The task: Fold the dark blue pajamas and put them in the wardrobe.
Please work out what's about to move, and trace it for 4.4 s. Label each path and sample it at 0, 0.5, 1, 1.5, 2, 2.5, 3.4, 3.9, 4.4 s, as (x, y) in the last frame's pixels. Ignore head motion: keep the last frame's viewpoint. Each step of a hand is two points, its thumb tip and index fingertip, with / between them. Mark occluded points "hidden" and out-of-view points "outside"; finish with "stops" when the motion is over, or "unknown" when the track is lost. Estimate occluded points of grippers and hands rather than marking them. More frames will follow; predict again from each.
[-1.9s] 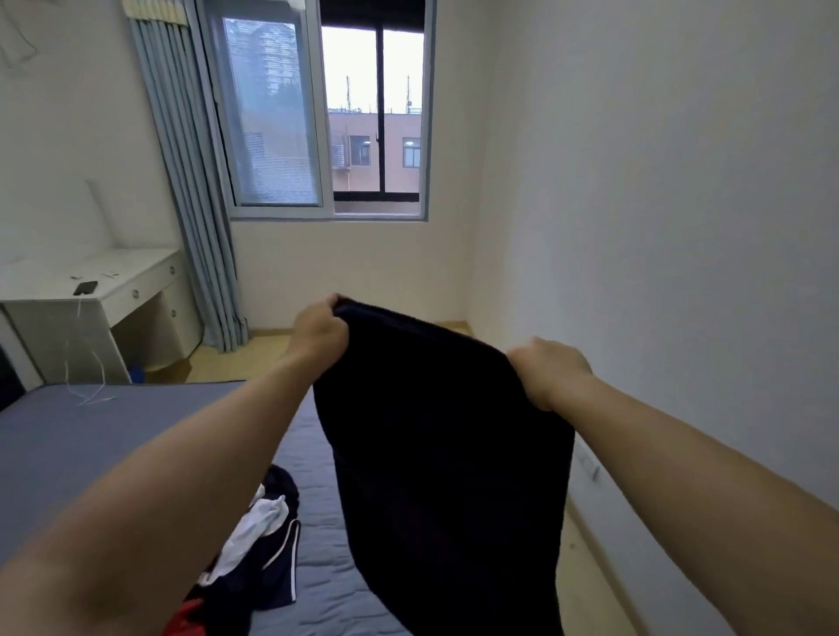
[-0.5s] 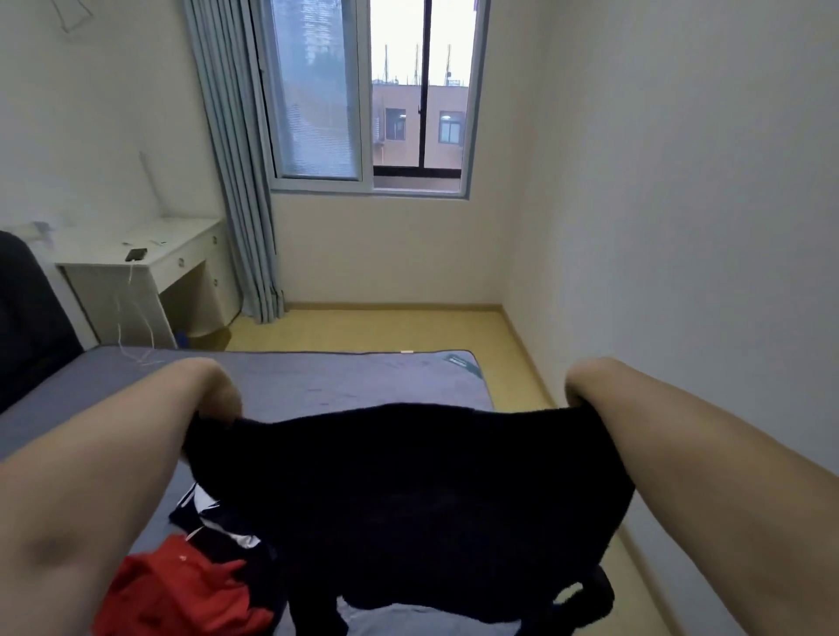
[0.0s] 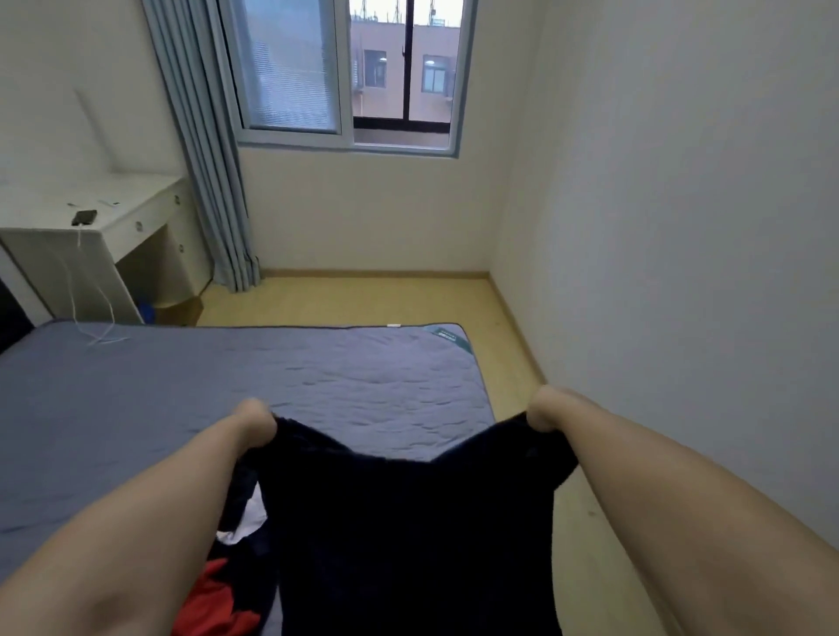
dark blue velvet pajama top: (413, 544) (416, 297) (389, 496) (390, 550) (398, 607) (388, 597) (398, 537) (402, 521) (414, 537)
left hand: (263, 426)/(269, 428) (235, 275)/(249, 251) (268, 557)/(292, 546) outside outside outside (458, 494)/(450, 480) (458, 497)/(442, 487) (485, 517)/(482, 509)
right hand: (534, 421)/(546, 423) (597, 276)/(592, 243) (504, 523)/(505, 521) outside outside outside (482, 466)/(472, 462) (462, 465)/(475, 480) (469, 474)/(464, 481)

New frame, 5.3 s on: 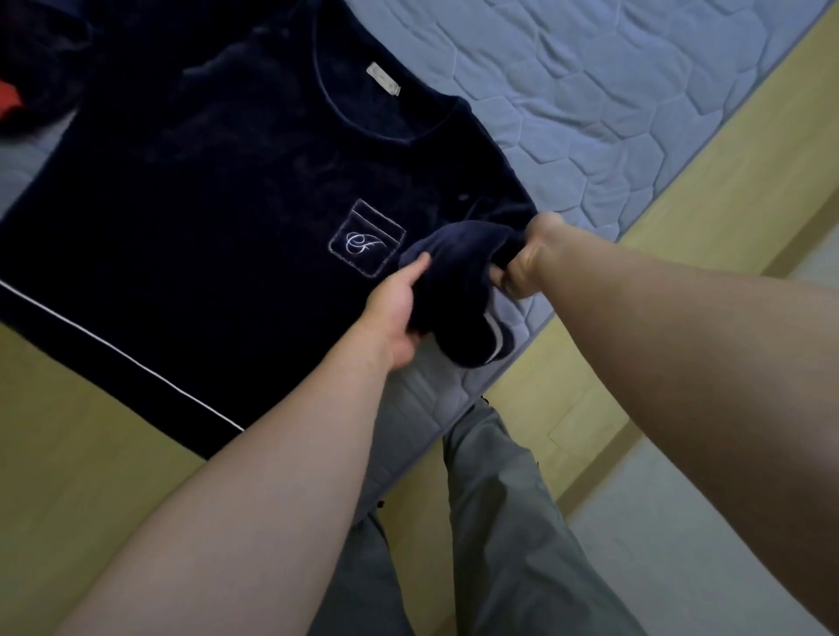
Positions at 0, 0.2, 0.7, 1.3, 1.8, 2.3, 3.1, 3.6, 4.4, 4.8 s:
dark blue velvet pajama top: (256, 229) (252, 216) (257, 221) (273, 223) (261, 238) (251, 238) (232, 232) (257, 227) (275, 228) (263, 228)
left hand: (436, 256)/(456, 274) (370, 245)/(403, 259) (342, 263)/(347, 273) (450, 283)/(439, 298) (236, 205)/(151, 176) (141, 198)/(167, 182) (152, 207)/(137, 189) (131, 127)/(117, 162) (210, 188)/(197, 153) (136, 1)/outside
right hand: (506, 221)/(486, 235) (514, 211)/(488, 226) (464, 220)/(476, 192) (506, 191)/(499, 180) (345, 217)/(342, 189) (189, 145)/(214, 159) (113, 104)/(150, 102) (318, 97)/(348, 106) (367, 214)/(386, 192) (216, 98)/(231, 78)

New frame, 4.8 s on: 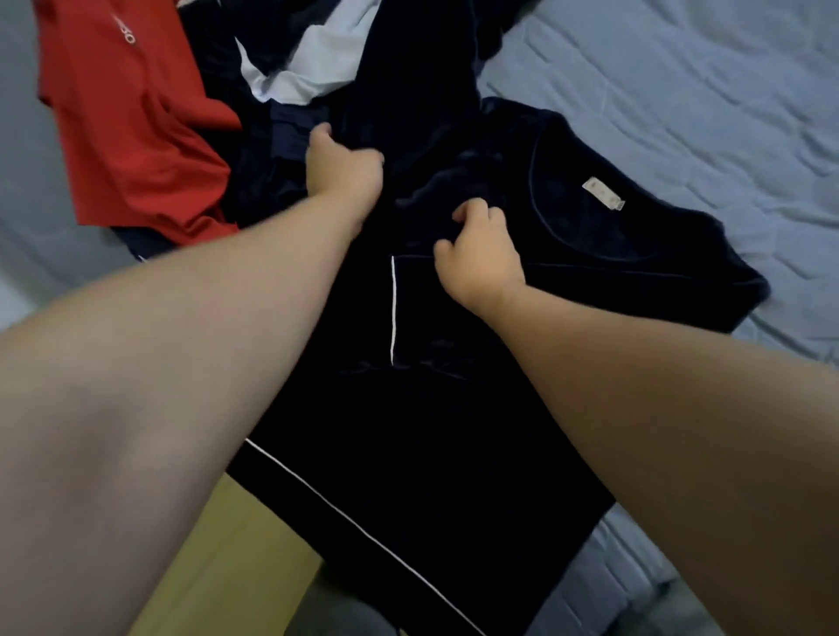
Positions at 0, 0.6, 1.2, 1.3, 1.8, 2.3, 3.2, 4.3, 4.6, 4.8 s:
dark blue velvet pajama top: (459, 354) (469, 359) (471, 354) (474, 354) (465, 361) (474, 359) (468, 375) (493, 359) (484, 347) (476, 343)
left hand: (374, 150)/(333, 128) (409, 280)/(430, 256) (366, 202)/(380, 202) (363, 208)/(381, 202) (495, 345)/(495, 309) (485, 416)/(501, 411) (469, 426)/(462, 396) (513, 175)/(468, 131) (451, 121)/(446, 94) (428, 74)/(421, 60)
right hand: (445, 237)/(455, 213) (516, 161)/(551, 171) (576, 347)/(561, 345) (570, 345)/(556, 348) (565, 432)/(540, 414) (605, 381)/(558, 381) (553, 431)/(541, 396) (591, 311)/(611, 304) (668, 245)/(708, 207) (682, 246)/(704, 225)

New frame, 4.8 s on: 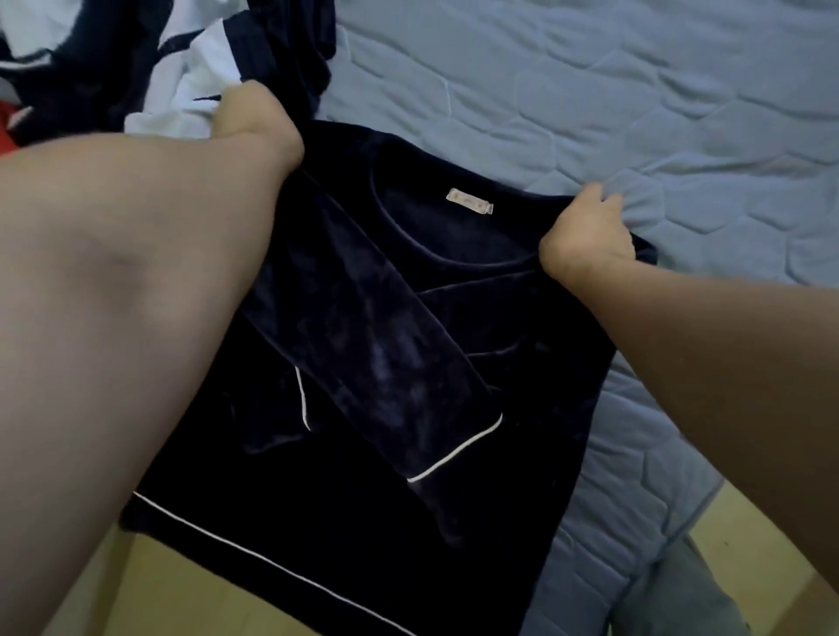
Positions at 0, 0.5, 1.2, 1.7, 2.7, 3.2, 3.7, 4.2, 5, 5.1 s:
dark blue velvet pajama top: (387, 387) (386, 381) (328, 480) (299, 516) (308, 511) (289, 521) (299, 527) (314, 521) (467, 445) (470, 445)
left hand: (256, 133)/(248, 118) (301, 151)/(290, 141) (169, 275)/(192, 283) (165, 522)/(137, 512) (155, 494)/(132, 496) (144, 496)/(131, 490) (251, 467)/(249, 389) (361, 508)/(347, 442) (499, 427)/(476, 337) (500, 438)/(475, 342)
right hand: (570, 232)/(589, 204) (564, 222)/(610, 207) (433, 505)/(454, 490) outside outside/(351, 594) (328, 520)/(331, 482) (389, 566)/(408, 502) (461, 575)/(472, 527) (653, 348)/(662, 359) (636, 374)/(638, 381)

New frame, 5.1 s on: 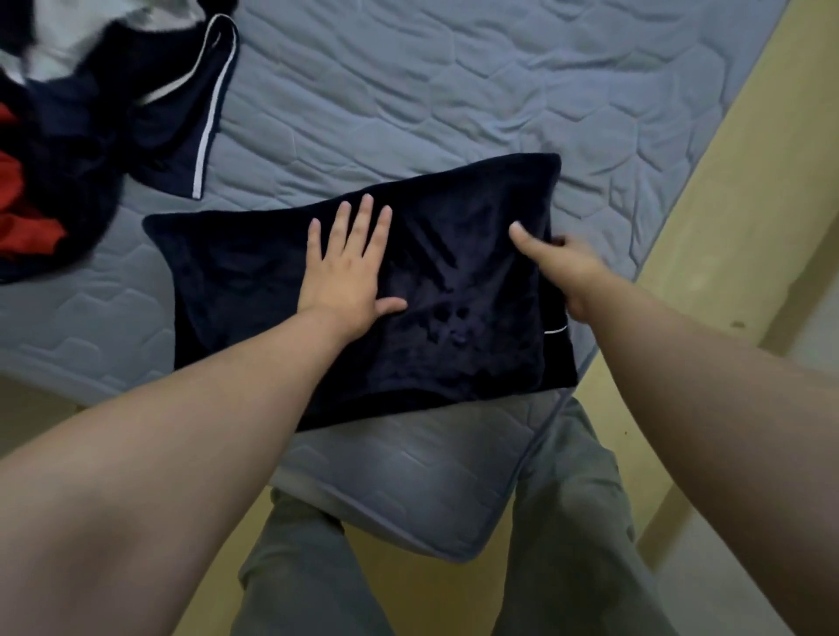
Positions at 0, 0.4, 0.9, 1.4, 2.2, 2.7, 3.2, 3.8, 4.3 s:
dark blue velvet pajama top: (380, 299) (380, 299) (302, 306) (226, 303) (252, 319) (170, 340) outside hidden hidden
left hand: (408, 297)/(379, 204) (407, 307)/(357, 219) (319, 310)/(324, 282) (123, 375)/(186, 357) (197, 377)/(190, 389) (150, 401)/(182, 405) outside unknown
right hand: (508, 221)/(521, 243) (468, 277)/(491, 234) (281, 303)/(335, 244) (135, 329)/(173, 260) (160, 305)/(150, 259) (125, 350)/(115, 291) outside unknown

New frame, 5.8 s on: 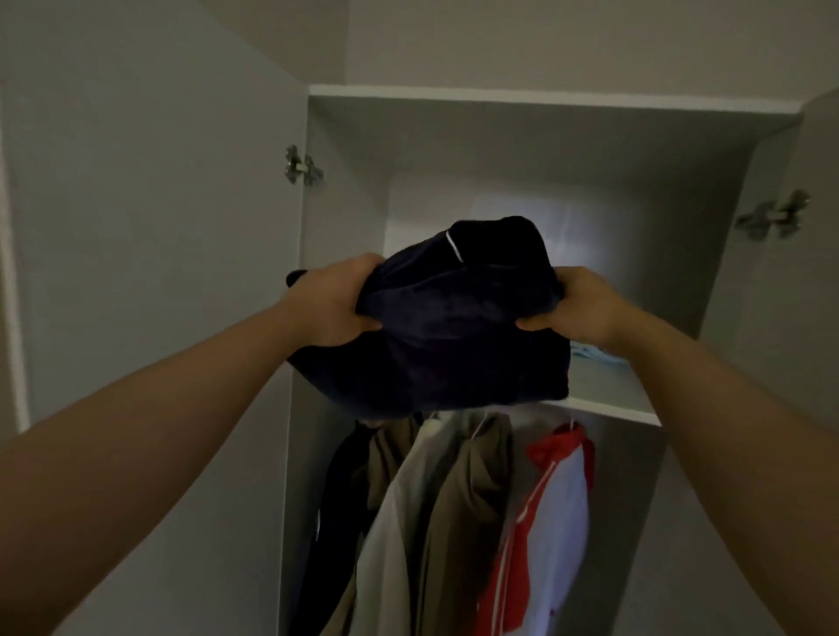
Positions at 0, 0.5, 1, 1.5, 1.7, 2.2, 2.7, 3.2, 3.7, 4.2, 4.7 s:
dark blue velvet pajama top: (439, 328) (430, 275) (420, 247) (404, 304) (406, 298) (413, 308) (409, 300) (410, 295) (417, 292) (434, 293) hidden
left hand: (383, 324)/(385, 271) (399, 250)/(413, 228) (388, 243)/(395, 222) (390, 282)/(388, 272) (394, 299)/(381, 288) (402, 293)/(394, 281) (376, 322)/(388, 306) (392, 320)/(398, 291) (400, 307)/(398, 307) (503, 324)/(500, 337) outside
right hand: (514, 324)/(517, 291) (477, 289)/(474, 255) (460, 254)/(464, 252) (413, 290)/(416, 287) (402, 333)/(400, 306) (398, 309)/(407, 298) (406, 323)/(418, 300) (406, 319)/(422, 299) (436, 302)/(439, 316) (529, 338)/(528, 364) outside

